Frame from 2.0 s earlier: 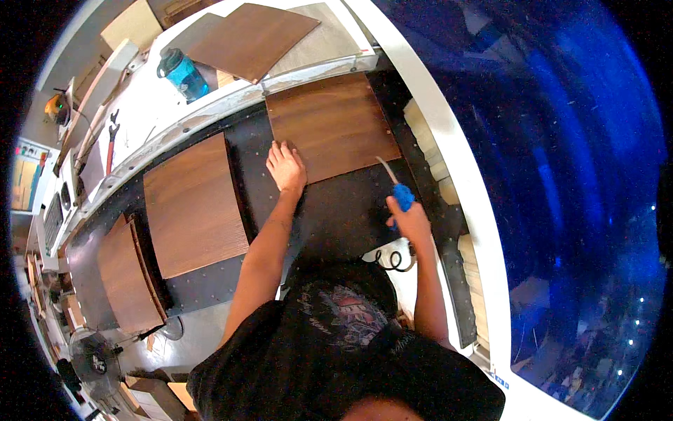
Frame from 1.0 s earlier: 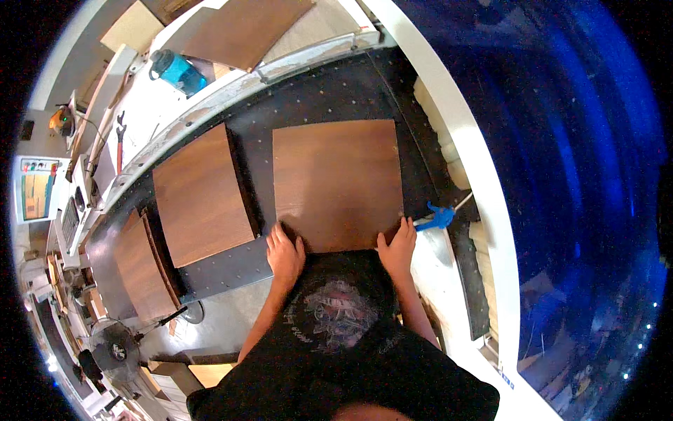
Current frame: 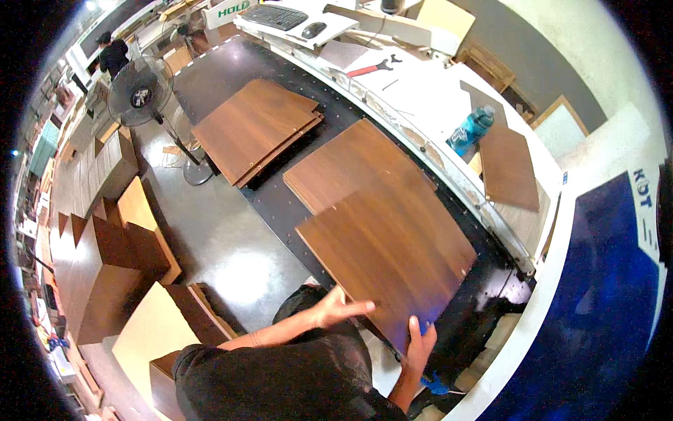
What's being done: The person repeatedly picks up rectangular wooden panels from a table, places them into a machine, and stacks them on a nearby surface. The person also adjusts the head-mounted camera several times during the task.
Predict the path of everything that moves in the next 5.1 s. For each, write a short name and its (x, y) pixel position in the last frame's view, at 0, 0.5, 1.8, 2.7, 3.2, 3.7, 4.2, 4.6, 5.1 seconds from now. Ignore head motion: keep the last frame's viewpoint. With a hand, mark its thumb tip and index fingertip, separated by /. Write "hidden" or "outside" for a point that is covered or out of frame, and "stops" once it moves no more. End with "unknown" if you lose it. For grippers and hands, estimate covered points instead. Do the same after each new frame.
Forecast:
brown wooden panel: (389, 249) (262, 147) (254, 119) stops
brown wooden panel: (342, 163) (342, 163) (361, 191) (364, 194) (366, 199) (364, 201) (363, 199) (353, 203) (368, 205)
left hand: (369, 303)/(369, 275) (240, 162)/(240, 157) outside (341, 187)/(344, 172) (303, 197)/(293, 177) (301, 191)/(289, 175) (296, 211)/(288, 197) (280, 191)/(274, 190) (286, 188)/(292, 186)
right hand: (416, 320)/(418, 314) (336, 295)/(335, 288) (358, 251)/(381, 247) (384, 252)/(391, 250) (481, 200)/(493, 202) (442, 219)/(456, 220) (384, 266)/(398, 260) (362, 276)/(369, 273) (404, 263)/(401, 256)

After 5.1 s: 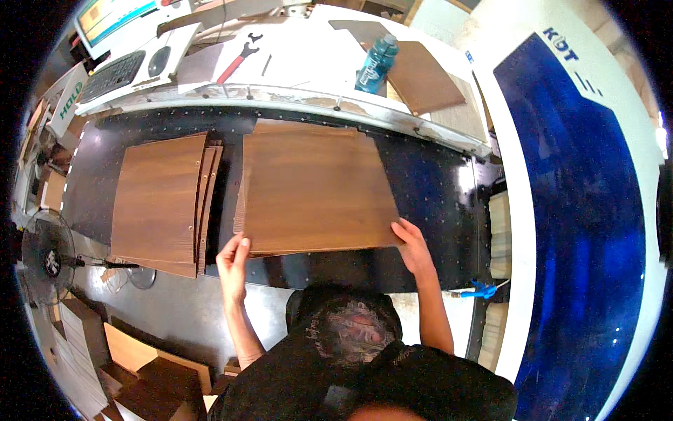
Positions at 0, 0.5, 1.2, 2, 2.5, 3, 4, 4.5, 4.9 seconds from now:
brown wooden panel: (318, 192) (411, 222) (496, 221) (441, 215) (459, 194) (461, 189) stops
left hand: (246, 242)/(247, 234) (331, 233)/(344, 234) (417, 398)/(416, 414) (487, 406)/(410, 416) (461, 414)/outside (498, 308)/(442, 349) (389, 138)/(363, 190) (313, 221)/(282, 257) (270, 336)/(252, 339)
right hand: (396, 224)/(387, 219) (464, 282)/(460, 274) (503, 259)/(511, 250) (391, 251)/(412, 232) (428, 215)/(451, 206) (436, 217)/(460, 227) (435, 220)/(456, 230) (433, 219)/(455, 228) (432, 224)/(451, 226)

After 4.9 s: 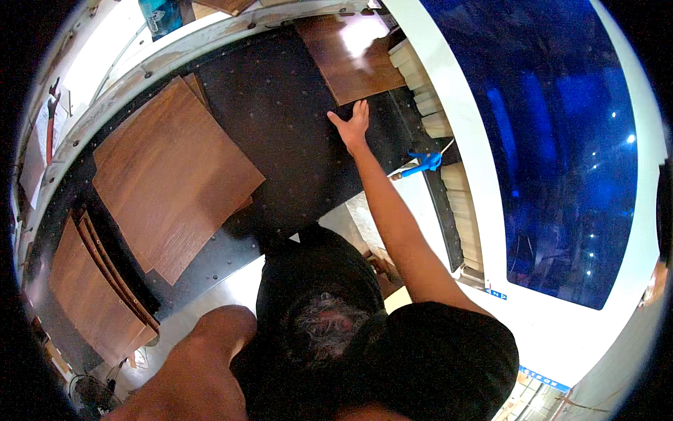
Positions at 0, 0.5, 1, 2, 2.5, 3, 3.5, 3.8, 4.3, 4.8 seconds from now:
stack of brown wooden panels: hidden hidden (380, 375) (380, 375) (380, 375) (380, 375) (367, 366) (374, 371) (369, 363) (366, 370)
right hand: (332, 111)/(358, 101) (371, 240)/(376, 229) (473, 324)/(475, 323) (372, 292)/(370, 286) (350, 334)/(352, 330) (348, 354)/(349, 351) (343, 389)/(337, 391) (348, 390)/(341, 390) (339, 374)/(327, 371) (343, 385)/(331, 373)

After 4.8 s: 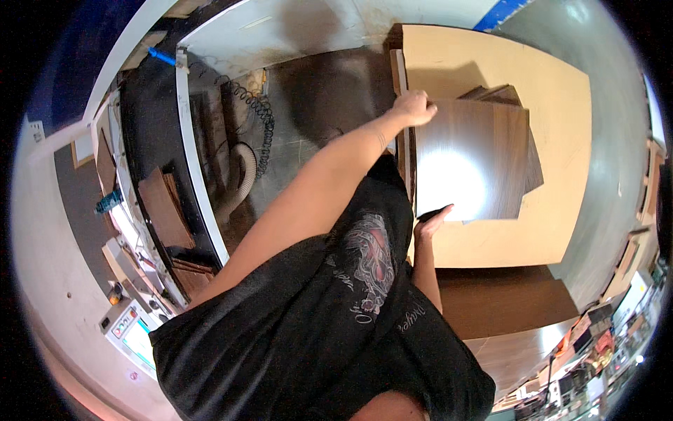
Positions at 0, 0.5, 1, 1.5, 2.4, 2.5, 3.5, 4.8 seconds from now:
stack of brown wooden panels: (470, 160) (467, 182) (497, 143) (322, 109) (169, 215) (167, 215) (162, 210) (163, 211)
left hand: (434, 109)/(422, 99) (439, 150)/(419, 145) (473, 135)/(450, 127) (268, 111)/(271, 116) (189, 250)/(210, 246) (187, 250)/(208, 246) (205, 237)/(202, 249) (119, 339)/(131, 331)
right hand: (455, 205)/(445, 198) (462, 229)/(454, 223) (480, 192)/(472, 189) (387, 165)/(398, 152) (160, 185)/(175, 167) (157, 186)/(173, 168) (172, 193)/(178, 166) (232, 160)/(226, 141)

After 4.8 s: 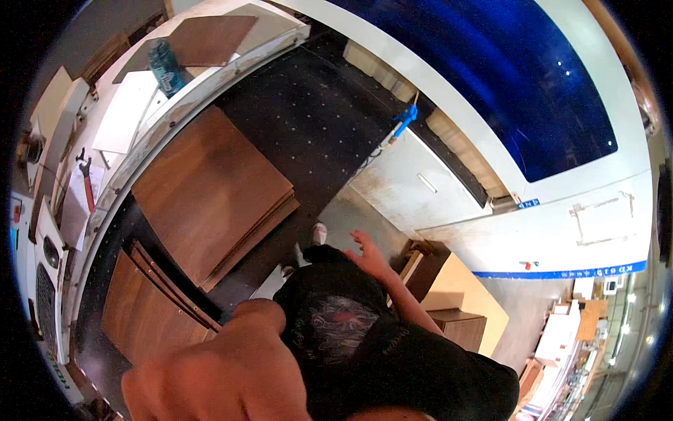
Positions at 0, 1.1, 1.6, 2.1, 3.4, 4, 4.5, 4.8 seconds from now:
brown wooden panel: hidden (302, 80) (302, 80) (294, 82) (328, 146) (353, 88) (197, 129) (135, 251)
right hand: (345, 252)/(351, 231) (373, 160)/(374, 151) (357, 118)/(357, 111) (336, 84)/(350, 73) (383, 160)/(387, 168) (406, 93)/(411, 106) (284, 212)/(270, 176) (289, 197)/(279, 172)

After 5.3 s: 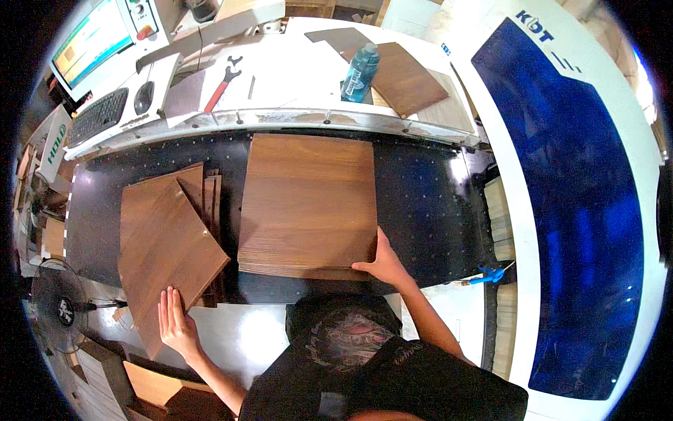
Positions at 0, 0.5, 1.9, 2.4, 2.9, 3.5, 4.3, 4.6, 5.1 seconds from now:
brown wooden panel: hidden (310, 199) (504, 230) (445, 220) (441, 205) (455, 180) stops
left hand: (173, 304)/(172, 289) (258, 254)/(237, 247) (451, 258)/(451, 266) (410, 218)/(398, 210) (409, 240)/(392, 217) (436, 219)/(428, 195) (443, 218)/(431, 190) stops
right hand: (355, 263)/(375, 223) (365, 256)/(380, 236) (528, 243)/(533, 231) (431, 276)/(443, 243) (435, 255)/(455, 247) (452, 223)/(468, 217) (460, 217)/(475, 219) stops

